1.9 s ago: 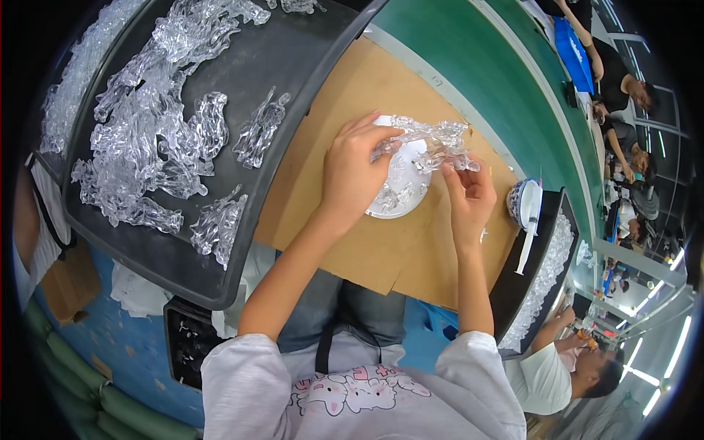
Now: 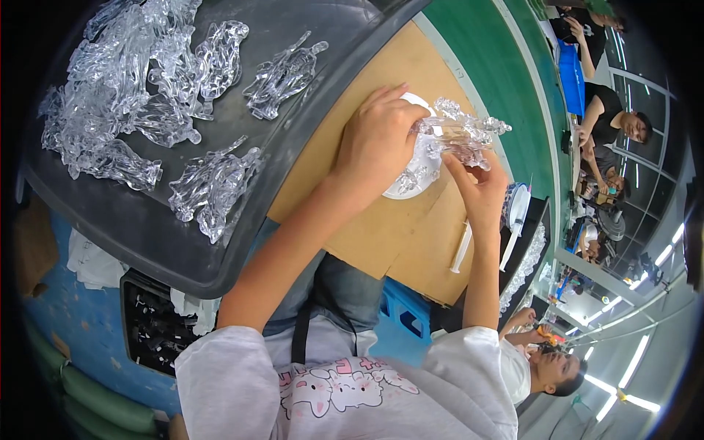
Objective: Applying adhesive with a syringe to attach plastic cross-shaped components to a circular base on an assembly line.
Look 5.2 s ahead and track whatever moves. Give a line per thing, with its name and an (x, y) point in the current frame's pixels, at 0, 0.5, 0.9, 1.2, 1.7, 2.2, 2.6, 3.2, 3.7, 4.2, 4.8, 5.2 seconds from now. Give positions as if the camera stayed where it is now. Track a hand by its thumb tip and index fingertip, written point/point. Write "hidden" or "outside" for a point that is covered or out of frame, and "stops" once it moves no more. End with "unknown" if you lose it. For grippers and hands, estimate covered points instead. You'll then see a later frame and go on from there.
white round base with clear cross: (419, 145) (420, 146) (420, 145) (422, 142) (449, 154) (449, 154) (449, 154) (449, 154) (426, 151) (418, 145) stops
white round base with clear cross: hidden hidden hidden hidden outside outside (463, 22) (441, 47) stops
clear plastic figurine: (462, 150) (457, 149) (465, 144) (466, 145) (445, 145) (421, 144) (421, 152) (434, 147) (446, 148) (470, 142) (464, 147) (458, 150)
left hand: (406, 130)/(425, 111) (408, 128)/(427, 110) (406, 131)/(426, 112) (412, 123)/(425, 111) (508, 127)/(506, 85) outside outside (479, 29)/(500, 13) (405, 142)/(410, 103) (405, 145)/(416, 109) stops
right hand: (447, 156)/(455, 144) (440, 157)/(449, 142) (447, 155)/(448, 147) (447, 154)/(449, 149) (431, 155)/(435, 145) (413, 154)/(418, 143) (411, 159)/(418, 151) (425, 158)/(435, 151) (433, 159)/(444, 145) (455, 151)/(454, 144) (446, 160)/(450, 147) (440, 155)/(449, 140)

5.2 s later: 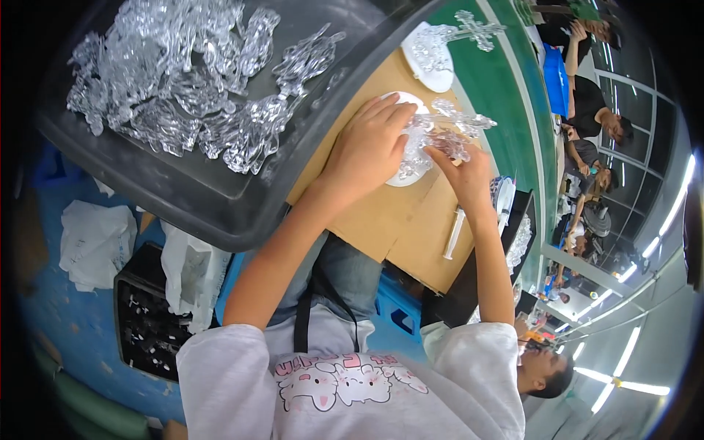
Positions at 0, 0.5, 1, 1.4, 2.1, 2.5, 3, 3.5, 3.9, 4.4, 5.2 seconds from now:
white round base with clear cross: (414, 137) (416, 142) (420, 143) (438, 152) (531, 218) (537, 230) (541, 244) (535, 244) (525, 235) (511, 142) (591, 210)
syringe with yellow needle: (456, 225) (456, 225) (456, 225) (457, 207) (488, 270) (487, 274) (491, 283) (495, 287) (484, 287) (434, 235) (441, 212)
clear plastic figurine: (448, 144) (441, 141) (434, 140) hidden hidden hidden hidden hidden hidden hidden hidden
left hand: (402, 136)/(414, 108) (396, 132)/(403, 106) (406, 118)/(402, 103) (400, 109)/(394, 96) (455, 144)/(449, 132) (457, 153)/(452, 140) (465, 168)/(464, 156) (460, 170)/(454, 162) (451, 161)/(443, 150) (478, 100)/(474, 92) (503, 78)/(499, 64)
right hand: (432, 149)/(440, 136) (437, 152)/(448, 139) (440, 157)/(451, 142) (440, 223)/(459, 204) (485, 304)/(495, 291) (487, 311)/(495, 301) (495, 319)/(501, 310) (500, 324)/(506, 315) (482, 325)/(491, 311) (424, 264)/(437, 254) (432, 236)/(442, 227)

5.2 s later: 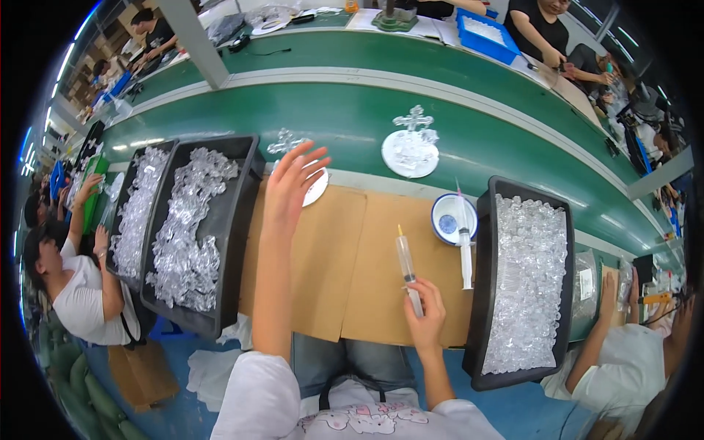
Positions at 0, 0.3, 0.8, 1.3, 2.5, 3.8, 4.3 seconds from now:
white round base with clear cross: (301, 180) (301, 180) (301, 180) (306, 243) (309, 263) stops
syringe with yellow needle: (408, 273) (404, 274) (403, 273) (397, 295) stops
clear plastic figurine: hidden hidden hidden hidden (262, 293) (325, 251) (313, 259)
left hand: (306, 160)/(313, 145) (300, 256)/(296, 240) (293, 148)/(286, 119) (295, 219)/(295, 211) (279, 290)/(291, 271) (311, 293)/(291, 269) (315, 296)/(291, 268)
right hand: (409, 299)/(412, 287) (408, 297)/(411, 284) (414, 292)/(416, 275) (374, 284)/(373, 260) (311, 292)/(274, 273) (339, 246)/(351, 236) (329, 257)/(334, 243)

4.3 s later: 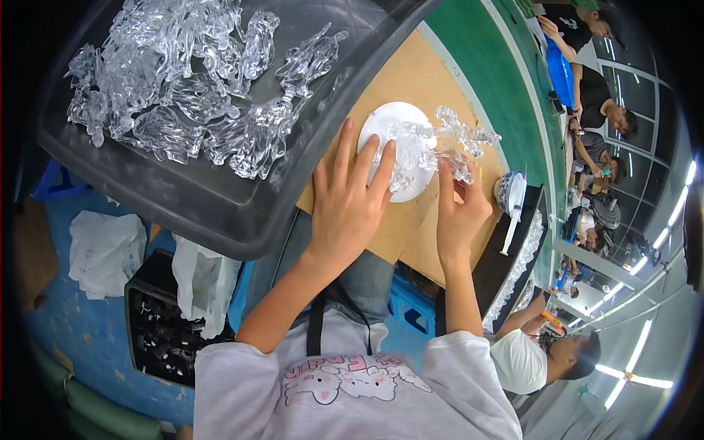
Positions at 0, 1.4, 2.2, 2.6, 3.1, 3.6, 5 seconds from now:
white round base with clear cross: (404, 148) (404, 148) (404, 148) (404, 148) (403, 162) (403, 162) (392, 161)
clear plastic figurine: (445, 163) (457, 175) stops
small clear plastic ornament: hidden (520, 265) (428, 191) (414, 188) (412, 190) (413, 189) (407, 190)
left hand: (383, 194)/(392, 148) (401, 243)/(411, 216) (389, 216)/(398, 193) (434, 152)/(431, 110) (434, 143)/(428, 129) (435, 144)/(428, 129) outside
right hand: (445, 166)/(454, 154) (531, 268)/(529, 254) (428, 200)/(434, 186) (417, 194)/(420, 182) (414, 193)/(416, 183) (420, 191)/(421, 182) (403, 189)/(410, 186)

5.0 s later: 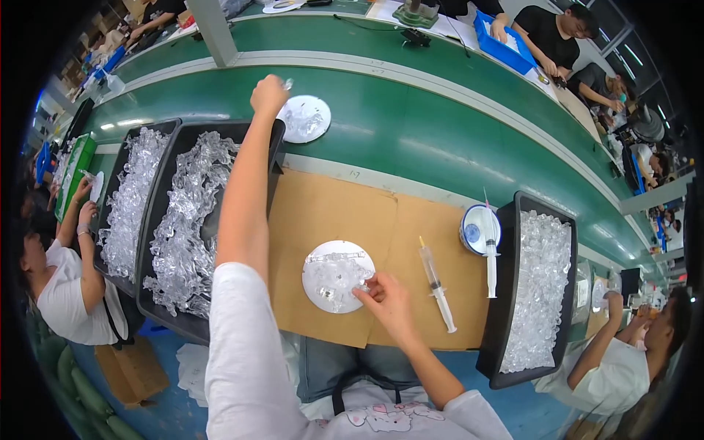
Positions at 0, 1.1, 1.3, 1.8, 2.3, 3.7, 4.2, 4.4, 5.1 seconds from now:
white round base with clear cross: (339, 274) (351, 271) (351, 265) (340, 272) (352, 297) (349, 321) (343, 310) (344, 313) (346, 315)
white round base with clear cross: (301, 115) (373, 198) stops
syringe with yellow needle: (436, 286) (436, 286) (436, 286) (446, 285) (465, 356) (467, 369) (456, 383) (453, 384) (462, 379)
clear plastic figurine: (359, 269) hidden hidden (361, 267) (393, 302) (378, 328) (377, 312) (379, 317) (383, 314)
small clear plastic ornament: (362, 288) (373, 280) (371, 285) (363, 297) (388, 334) (379, 364) (380, 348) stops
left hand: (284, 91)/(278, 85) (346, 268)/(335, 241) (354, 253)/(347, 234) (338, 251)/(331, 241) (350, 270)/(339, 251) (338, 296)/(326, 276) (326, 281)/(313, 259) (329, 286)/(316, 264) (333, 285)/(320, 259)
right hand: (356, 290)/(365, 284) (366, 282)/(373, 274) (376, 292)/(386, 271) (446, 305)/(447, 288) (486, 378)/(479, 372) (496, 397)/(487, 395) (488, 407)/(475, 408) (486, 408)/(474, 410) (493, 406)/(483, 407)

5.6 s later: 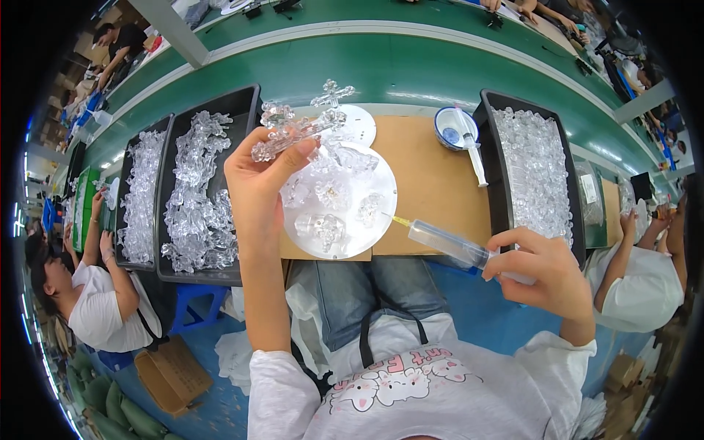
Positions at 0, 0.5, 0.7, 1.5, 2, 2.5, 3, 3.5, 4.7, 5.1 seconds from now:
white round base with clear cross: (332, 194) (357, 101) (379, 46) (395, 68) stops
white round base with clear cross: (348, 124) (348, 124) (348, 124) (348, 124) (308, 186) (317, 183) stops
syringe with yellow needle: (466, 251) (473, 251) (439, 238) (429, 193) (426, 184) stops
clear plastic figurine: (354, 161) (384, 66) (400, 23) (404, 58) hidden hidden hidden hidden hidden hidden
clear plastic figurine: hidden hidden hidden hidden hidden (232, 120) (327, 181) (356, 160) (336, 171) (335, 172)
left hand: (309, 145)/(299, 131) (340, 49)/(330, 43) (372, 12)/(365, 9) (348, 95)/(341, 75) (304, 154)/(314, 142) (301, 223)/(295, 208) (311, 194)/(308, 178) (311, 222)/(292, 205) (323, 228)/(311, 206) (323, 232)/(314, 211)
right hand: (508, 280)/(495, 274) (492, 289)/(487, 277) (447, 266)/(447, 252) (430, 218)/(431, 196) (311, 121)/(304, 106) (240, 113)/(243, 106) (339, 191)/(336, 176) (344, 160)/(350, 156) (327, 176)/(335, 166) (361, 178)/(365, 163)

